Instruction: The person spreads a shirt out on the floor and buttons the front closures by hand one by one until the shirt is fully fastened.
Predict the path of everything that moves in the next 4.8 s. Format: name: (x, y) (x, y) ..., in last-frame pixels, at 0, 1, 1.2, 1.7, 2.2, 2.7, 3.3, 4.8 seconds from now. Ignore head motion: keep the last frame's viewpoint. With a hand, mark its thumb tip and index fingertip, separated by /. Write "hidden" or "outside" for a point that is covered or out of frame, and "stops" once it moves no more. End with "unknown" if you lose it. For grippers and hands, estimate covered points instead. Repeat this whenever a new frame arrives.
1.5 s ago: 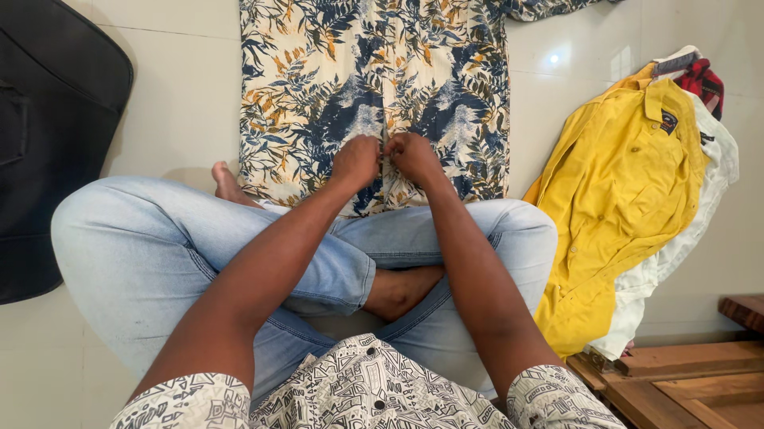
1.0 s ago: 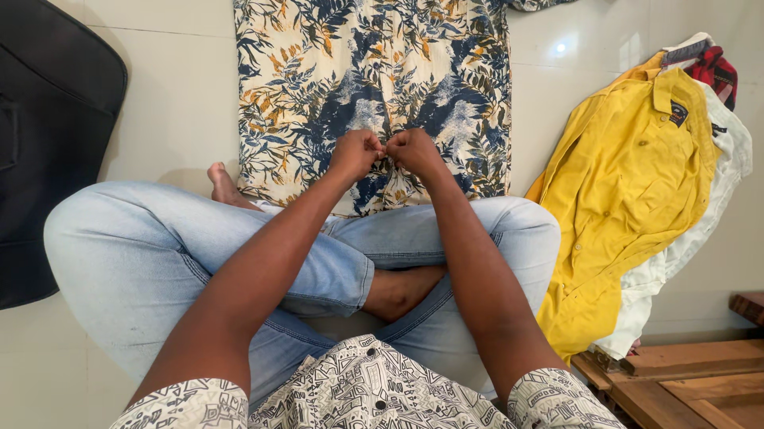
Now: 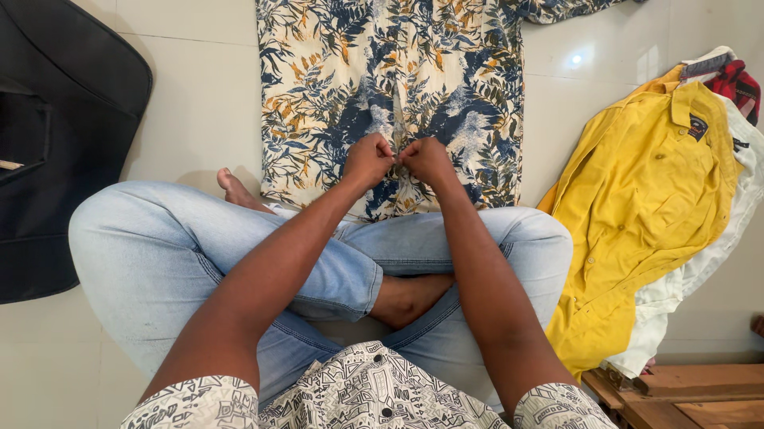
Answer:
right hand: (403, 158)/(403, 160) (410, 162)/(411, 156) (405, 157)/(410, 151) (406, 153)/(411, 146) (402, 155)/(407, 147) stops

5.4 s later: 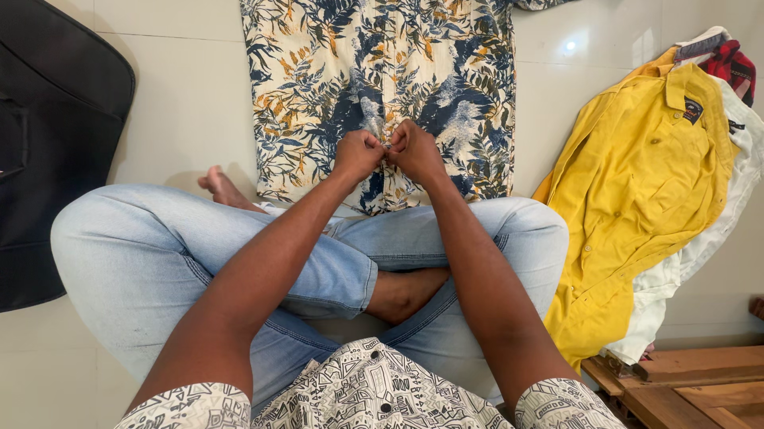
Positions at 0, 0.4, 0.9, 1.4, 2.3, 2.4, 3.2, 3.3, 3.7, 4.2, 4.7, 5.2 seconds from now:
left hand: (381, 149)/(380, 152) (379, 149)/(378, 149) (377, 150)/(377, 149) (379, 149)/(377, 148) (380, 151)/(378, 147) (380, 152)/(378, 148) (383, 178)/(359, 143) (382, 169)/(351, 132) (384, 180)/(346, 103) (382, 164)/(340, 95) (372, 158)/(325, 85) (381, 103)/(372, 94)
right hand: (391, 155)/(398, 145) (391, 156)/(394, 145) (392, 156)/(389, 149) (391, 156)/(389, 147) (392, 157)/(390, 148) (392, 157)/(390, 148) (387, 206)/(401, 183) (398, 176)/(414, 166) (403, 152)/(442, 95) (436, 129)/(462, 90) (447, 118)/(501, 74) (391, 129)/(409, 105)

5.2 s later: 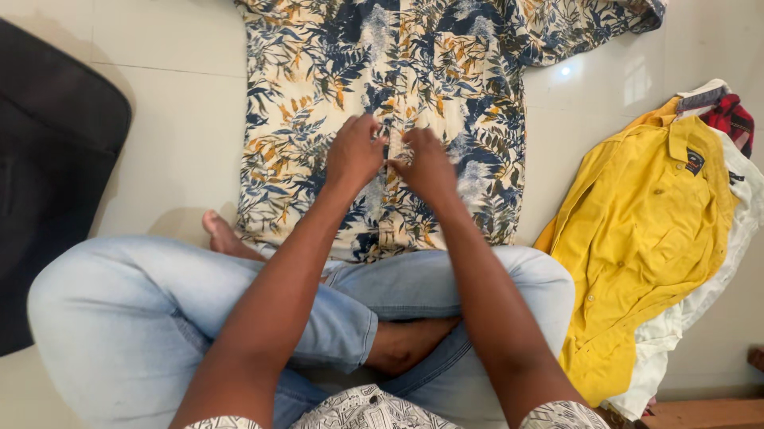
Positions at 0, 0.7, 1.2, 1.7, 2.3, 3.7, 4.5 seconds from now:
leaf-print shirt: (387, 110) (386, 91) (385, 93) (383, 94) (383, 90) (390, 93) (392, 88)
left hand: (382, 140)/(372, 130) (376, 164)/(377, 161) (376, 166)/(378, 163) (371, 167)/(375, 162) (373, 163)/(375, 157) (382, 160)/(374, 149) (388, 158)/(387, 153)
right hand: (391, 164)/(409, 140) (393, 164)/(398, 147) (396, 160)/(396, 158) (394, 162)/(387, 157) (394, 158)/(388, 155) (390, 159)/(390, 161) (396, 156)/(400, 150)

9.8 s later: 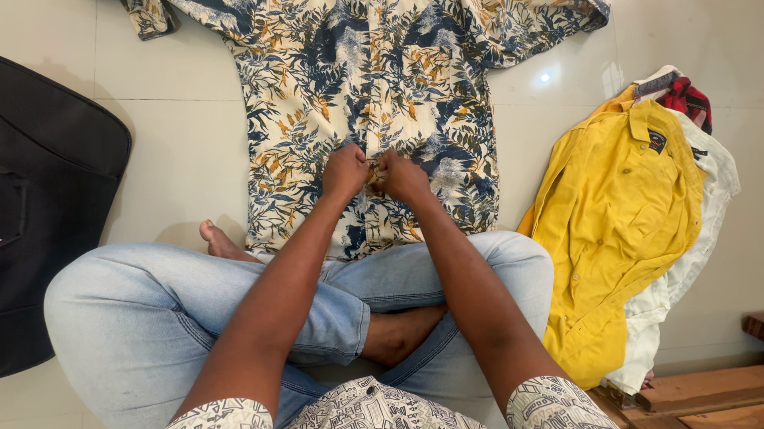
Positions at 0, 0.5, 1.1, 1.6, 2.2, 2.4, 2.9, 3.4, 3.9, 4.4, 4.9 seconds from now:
leaf-print shirt: (370, 111) (368, 118) (371, 133) (368, 124) (369, 126) (367, 122) stops
left hand: (367, 164)/(361, 161) (371, 175)/(343, 139) (368, 217)/(323, 155) (376, 206)/(332, 140) (364, 152)/(349, 139) (367, 153)/(357, 150) (362, 169)/(363, 166) (361, 168)/(364, 166) (372, 166)/(370, 164) (373, 163)/(366, 161) (375, 159)/(361, 155)
right hand: (372, 188)/(386, 168) (395, 164)/(412, 146) (395, 199)/(431, 149) (382, 171)/(417, 123) (369, 171)/(369, 162) (374, 170)/(372, 165) (381, 164)/(377, 163) (383, 168)/(378, 164) (383, 164)/(380, 165) (377, 158)/(373, 166) (377, 156)/(374, 162)

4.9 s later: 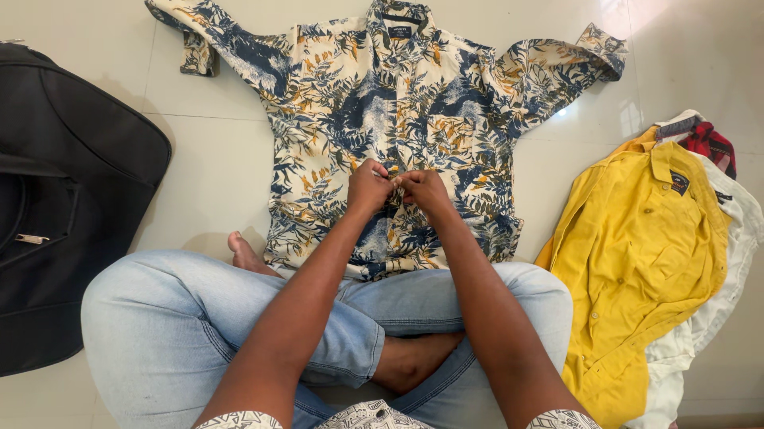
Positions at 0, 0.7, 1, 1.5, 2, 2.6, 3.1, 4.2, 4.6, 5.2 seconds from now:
right hand: (399, 179)/(395, 184) (403, 185)/(408, 171) (404, 185)/(411, 174) (406, 182)/(413, 173) (405, 183)/(411, 176) (403, 183)/(410, 177) (405, 183)/(409, 177) (398, 187)/(405, 179) (398, 186)/(404, 179) (397, 185)/(398, 177)

